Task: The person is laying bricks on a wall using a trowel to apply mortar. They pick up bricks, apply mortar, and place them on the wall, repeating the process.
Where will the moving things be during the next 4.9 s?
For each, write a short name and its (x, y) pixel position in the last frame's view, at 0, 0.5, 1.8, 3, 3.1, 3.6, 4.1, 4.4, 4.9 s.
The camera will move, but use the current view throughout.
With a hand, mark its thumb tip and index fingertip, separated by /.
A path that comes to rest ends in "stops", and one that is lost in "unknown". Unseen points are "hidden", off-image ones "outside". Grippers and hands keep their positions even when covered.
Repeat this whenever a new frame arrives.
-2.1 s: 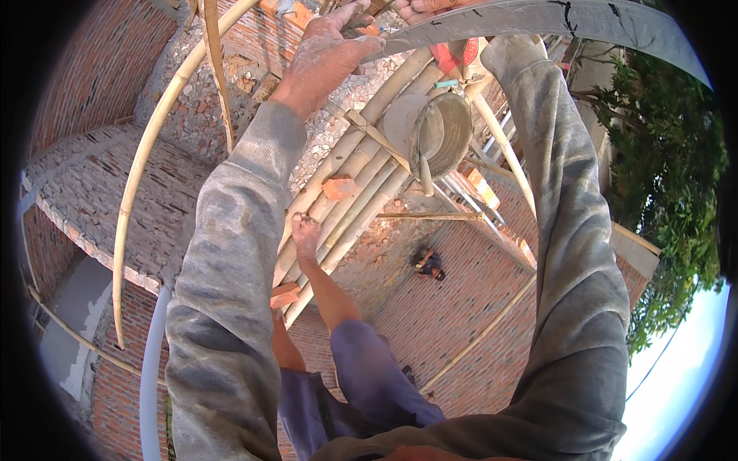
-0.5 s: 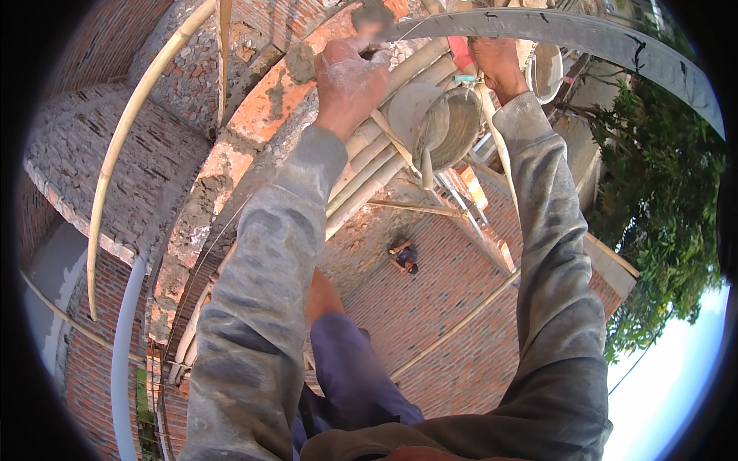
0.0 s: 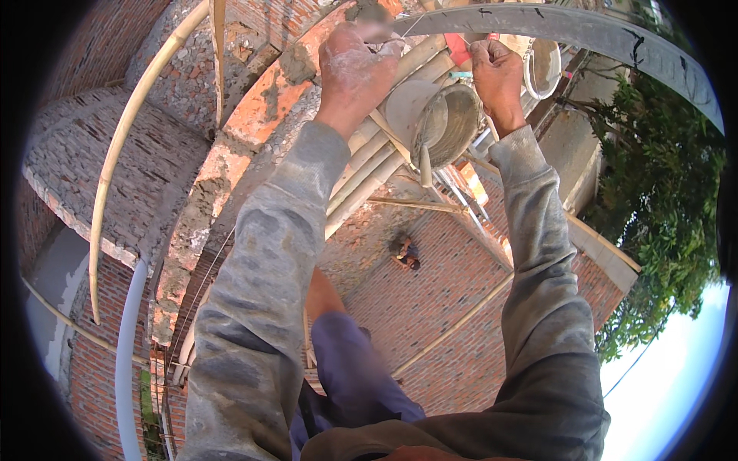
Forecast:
thin white mason's string line: (415, 23) (419, 21) (433, 23) (425, 21) (424, 21) (435, 22) stops
left hand: (396, 46)/(392, 40) (401, 39)/(397, 35) (386, 25)/(384, 18) (453, 4)/(446, 1) (460, 1)/outside (420, 32)/(415, 30) (408, 16)/(405, 22) (408, 26)/(401, 30) (413, 78)/(432, 60)
right hand: (474, 45)/(476, 64) (463, 66)/(461, 69) outside (461, 9)/outside (469, 11)/(467, 1) (461, 24)/(462, 10) (443, 11)/(438, 1) (483, 23)/(472, 16) (428, 88)/(427, 81)

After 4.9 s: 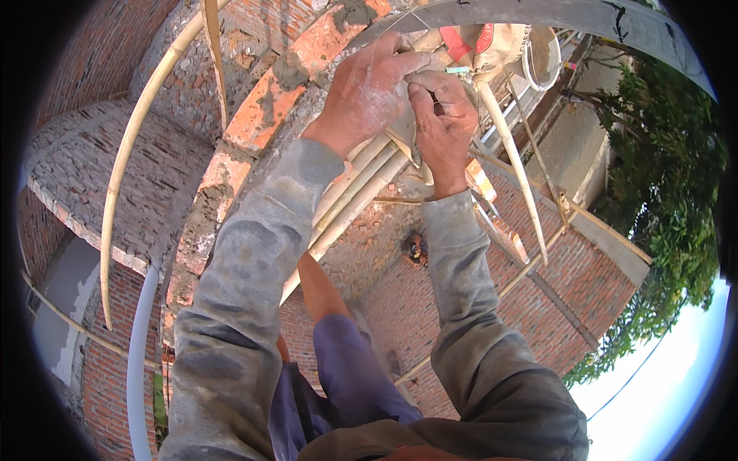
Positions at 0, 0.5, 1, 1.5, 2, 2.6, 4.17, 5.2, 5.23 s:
thin white mason's string line: (420, 23) (417, 15) (403, 19) (401, 20) (408, 24) (399, 12) (432, 26) (420, 28) (419, 29)
left hand: (402, 76)/(419, 57) outside outside (425, 4)/(441, 1) (407, 24)/(420, 10) outside (454, 24)/outside (429, 14)/outside (429, 16)/outside
right hand: (418, 86)/(415, 79) (410, 44)/(411, 28) (482, 7)/(477, 3) (481, 16)/(476, 4) (429, 53)/(432, 50) (416, 25)/(401, 27) (466, 21)/(466, 21) (457, 29)/(471, 37) (458, 28)/(473, 36)

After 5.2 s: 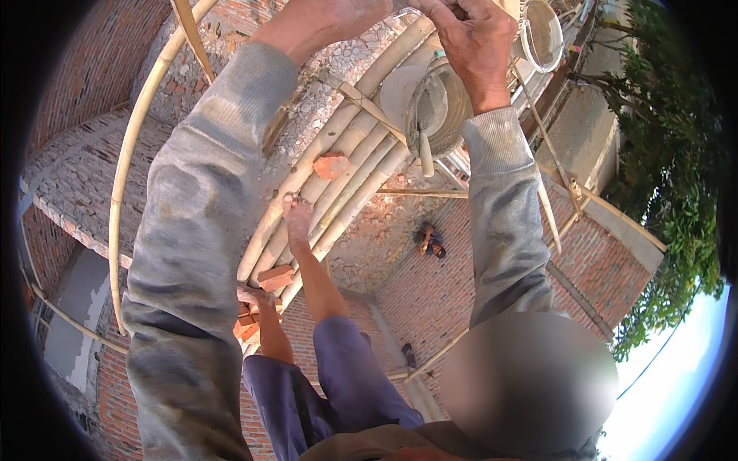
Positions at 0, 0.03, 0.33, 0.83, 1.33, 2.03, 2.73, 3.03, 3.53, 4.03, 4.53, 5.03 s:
steel trowel with wooden handle: (424, 129) (424, 129) (424, 129) (424, 129) (421, 138) (427, 147) (395, 230) (262, 358) outside outside (179, 438) (158, 357)
thin white mason's string line: (404, 9) (403, 9) (316, 103) (236, 239) (236, 239) (236, 239) (236, 239) hidden hidden hidden hidden hidden
left hand: outside outside outside (367, 271)/(367, 226) (255, 389)/(246, 381) (271, 413)/(265, 409) (267, 415)/(263, 412) (266, 423)/(265, 419) (224, 442)/(219, 428) (225, 434)/(223, 426) (304, 398)/(305, 392) (343, 381)/(343, 373)
right hand: (431, 1)/(449, 8) outside/(452, 7) outside (387, 184)/(394, 174) (423, 152)/(443, 145) (448, 146)/(453, 143) (439, 219)/(443, 227) (329, 300)/(335, 296) (226, 428)/(237, 423) outside (198, 421)/(206, 416) (182, 332)/(170, 310)

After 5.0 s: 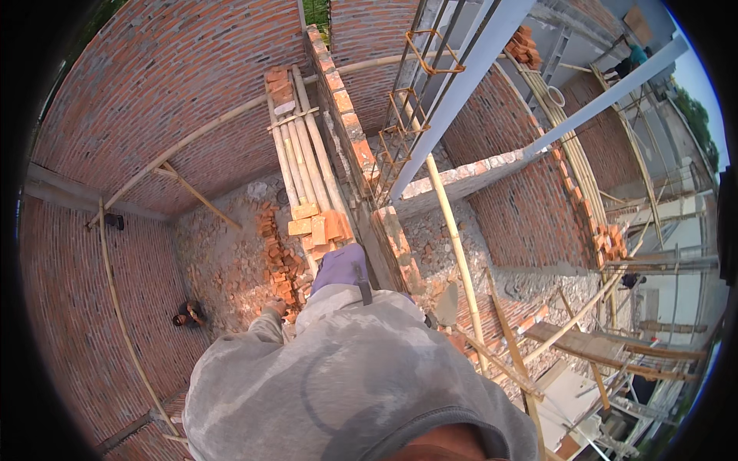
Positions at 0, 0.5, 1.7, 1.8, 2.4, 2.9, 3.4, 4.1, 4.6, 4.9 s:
steel trowel with wooden handle: (447, 309) (429, 268) (361, 109) (365, 116) (356, 97) (352, 73) (314, 65) (313, 74) (312, 71) (312, 88)
left hand: (288, 303)/(287, 303) (286, 325)/(288, 326) (279, 199)/(278, 200) (277, 184)/(277, 185) (247, 154)/(246, 158) (229, 182)/(230, 181) (229, 166)/(229, 165) (227, 182)/(226, 184) (223, 164)/(223, 167) (261, 88)/(260, 91)
right hand: (443, 334)/(448, 335) (433, 299)/(435, 294) (365, 124)/(374, 118) (369, 128)/(379, 121) (360, 106)/(367, 109) (353, 89)/(353, 93) (316, 72)/(316, 77) (314, 77)/(315, 83) (309, 76)/(311, 82) (308, 91)/(308, 94)

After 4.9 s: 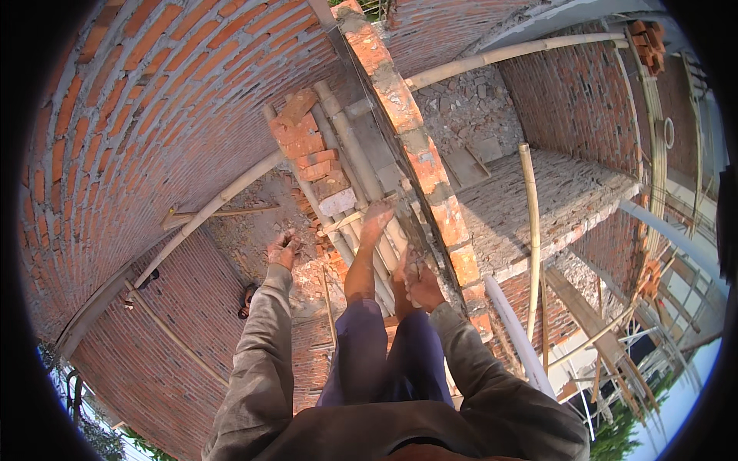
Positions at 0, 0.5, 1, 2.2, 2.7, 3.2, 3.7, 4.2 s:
steel trowel with wooden handle: (413, 256) (442, 248) (432, 253) (306, 177) (318, 146) (313, 137) stops
left hand: (296, 238)/(293, 231) (323, 35)/(322, 32) (325, 27)/(321, 21) (326, 197)/(322, 189) (304, 164)/(305, 151) (311, 154)/(301, 138) (322, 45)/(316, 45) (325, 34)/(318, 31)
right hand: (409, 273)/(409, 274) (428, 290)/(435, 286) (417, 295)/(423, 296) (389, 226)/(387, 211) (408, 137)/(405, 127) (422, 179)/(422, 167) (434, 237)/(436, 226) (434, 249)/(436, 242)

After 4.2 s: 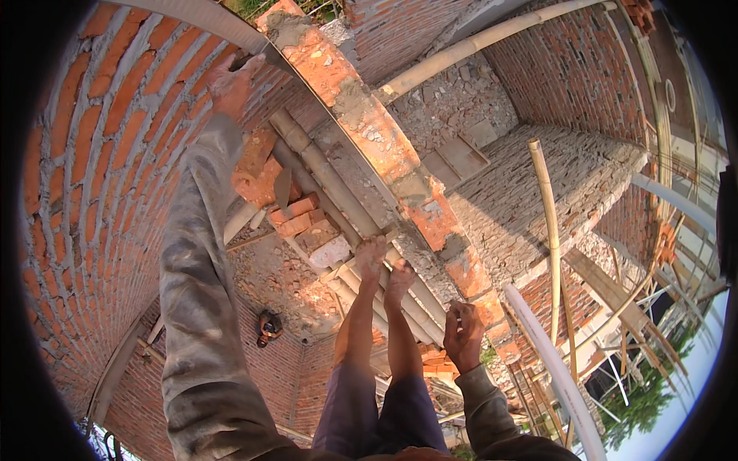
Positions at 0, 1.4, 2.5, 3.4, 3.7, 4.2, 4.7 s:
thin white mason's string line: (340, 127) hidden hidden (317, 98) (291, 74) (264, 54) (282, 45)
left hand: (259, 57)/(252, 54) (240, 58)/(254, 53) (231, 28)/(233, 20) (215, 46)/(220, 39) (202, 17)/(204, 9) (186, 62)/(193, 49) (217, 68)/(216, 52)
right hand: (453, 315)/(454, 306) (271, 36)/(278, 40) (277, 17)/(286, 18) (260, 145)/(255, 138) (324, 143)/(328, 130) (299, 112)/(308, 110) (314, 70)/(323, 75)

